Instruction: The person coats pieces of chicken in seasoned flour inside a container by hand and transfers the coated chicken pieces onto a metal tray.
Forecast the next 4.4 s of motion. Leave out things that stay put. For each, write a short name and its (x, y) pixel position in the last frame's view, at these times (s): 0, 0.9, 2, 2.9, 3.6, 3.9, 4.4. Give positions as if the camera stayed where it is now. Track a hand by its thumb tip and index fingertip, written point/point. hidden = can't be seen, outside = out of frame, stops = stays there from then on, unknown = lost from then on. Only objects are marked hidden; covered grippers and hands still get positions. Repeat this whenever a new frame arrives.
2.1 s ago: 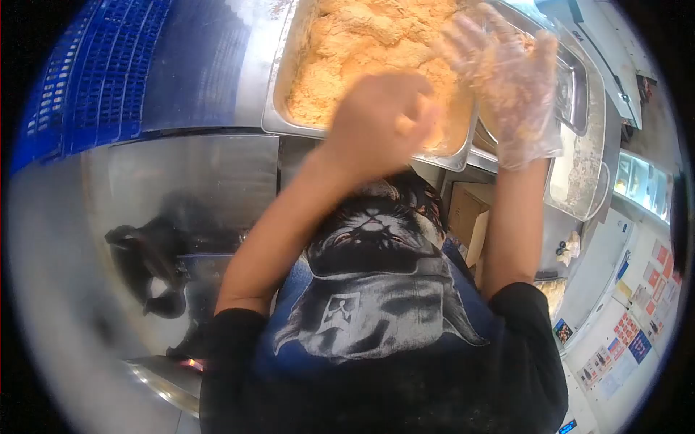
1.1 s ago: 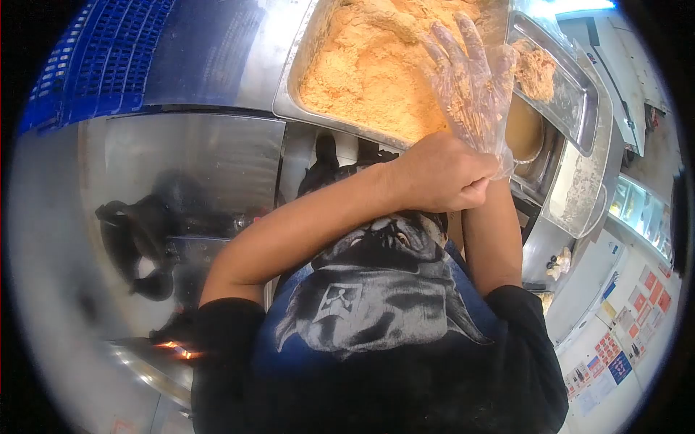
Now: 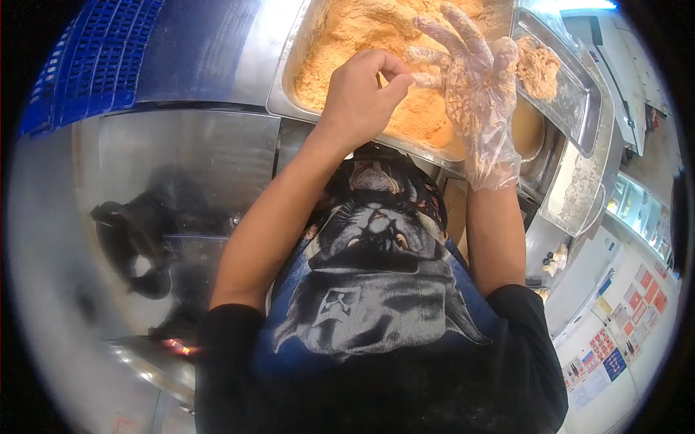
flour-coated chicken piece: hidden hidden hidden (382, 83) (384, 89) (377, 98) (387, 50)
left hand: (407, 79)/(401, 76) (400, 69)/(393, 69) (278, 50)/(288, 66) (329, 53)/(319, 72) (331, 54)/(319, 72) (331, 53)/(320, 71) (330, 52)/(322, 65)
right hand: (515, 43)/(443, 10) (529, 48)/(446, 11) (336, 69)/(336, 64) (403, 99)/(389, 86) (395, 82)/(405, 76) (370, 92)/(383, 88) (373, 46)/(377, 50)

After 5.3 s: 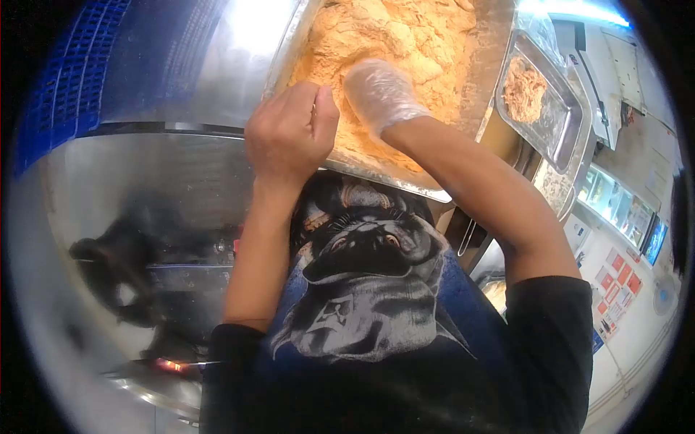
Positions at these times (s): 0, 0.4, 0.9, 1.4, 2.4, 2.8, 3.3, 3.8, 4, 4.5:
flour-coated chicken piece: (382, 80) (386, 85) (446, 121) (543, 97) stops
flour-coated chicken piece: hidden hidden (429, 80) (429, 80) (400, 48) (461, 48) (471, 87) (518, 70) (533, 67) (528, 63)
right hand: (369, 99)/(367, 94) (406, 87)/(407, 80) (451, 114)/(456, 111) (555, 90)/(554, 85) (393, 52)/(408, 39) (460, 53)/(464, 52) (474, 75)/(485, 81) (543, 66)/(533, 68) (543, 55)/(541, 59) (438, 35)/(443, 33)

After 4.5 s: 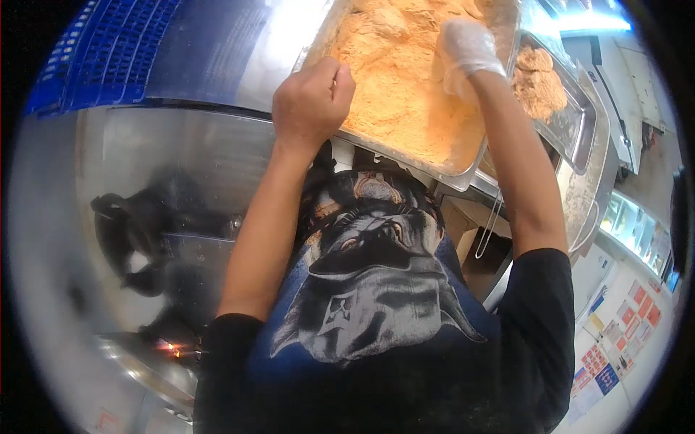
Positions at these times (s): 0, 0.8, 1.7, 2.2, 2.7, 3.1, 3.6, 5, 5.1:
flour-coated chicken piece: hidden (441, 41) (399, 69) (402, 98) (407, 96) (411, 94) (457, 83) (558, 110) (558, 110)
flour-coated chicken piece: hidden (429, 69) hidden hidden hidden hidden hidden (412, 85) (395, 85)
right hand: (448, 36)/(454, 36) (453, 37)/(450, 31) (409, 61)/(407, 63) (409, 105)/(410, 105) (410, 99)/(413, 99) (431, 95)/(436, 94) (471, 85)/(478, 92) (411, 86)/(423, 79) (396, 89)/(408, 86)

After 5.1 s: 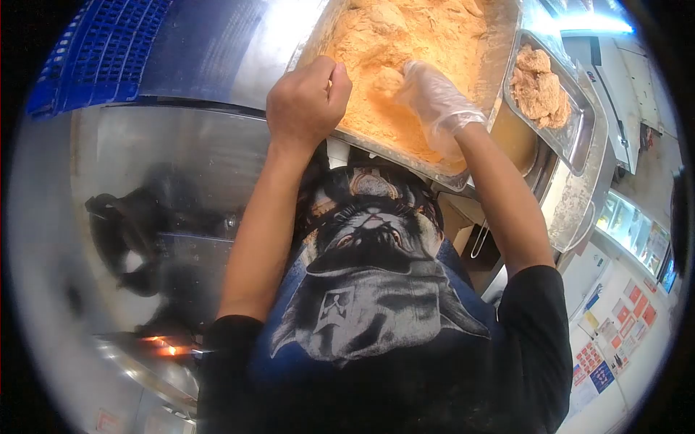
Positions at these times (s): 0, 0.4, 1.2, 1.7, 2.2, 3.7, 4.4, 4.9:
flour-coated chicken piece: (391, 82) (385, 72) hidden hidden (386, 93) (397, 86) (492, 94) (553, 74)
right hand: (393, 87)/(405, 84) (390, 70)/(391, 66) (406, 114)/(410, 106) (401, 105)/(405, 105) (381, 84)/(380, 91) (409, 89)/(412, 87) (509, 107)/(515, 106) (551, 51)/(553, 50)

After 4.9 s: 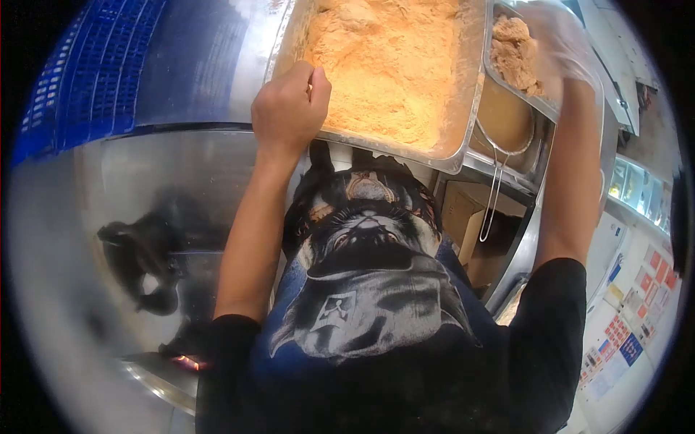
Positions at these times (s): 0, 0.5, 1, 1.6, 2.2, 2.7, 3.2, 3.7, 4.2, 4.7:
flour-coated chicken piece: (358, 15) (359, 16) (367, 29) (354, 64) (362, 76) (369, 87) (424, 82) (561, 65) (553, 54) (553, 54)
right hand: (525, 15)/(527, 14) (360, 12)/(356, 10) (366, 23)/(360, 27) (357, 69)/(350, 62) (371, 92)/(368, 81) (380, 87)/(385, 83) (427, 94)/(444, 91) (572, 69)/(569, 76) outside/(362, 2) (333, 41)/(351, 34)

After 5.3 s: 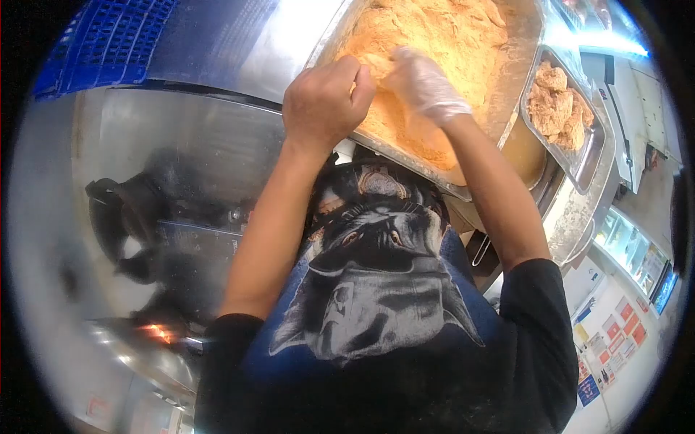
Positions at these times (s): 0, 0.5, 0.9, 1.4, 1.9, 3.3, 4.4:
flour-coated chicken piece: (382, 74) (412, 79) (436, 97) (427, 105) hidden (464, 110) hidden
left hand: (362, 69)/(351, 81) (364, 72)/(351, 85) (365, 70)/(352, 84) (365, 70)/(352, 85) (361, 67)/(349, 81) (378, 78)/(363, 86) (496, 163)/(498, 142)
right hand: (389, 58)/(391, 62) (409, 89)/(410, 84) (439, 95)/(439, 87) (411, 100)/(409, 89) (398, 117)/(401, 111) (476, 117)/(487, 121) (595, 110)/(563, 82)

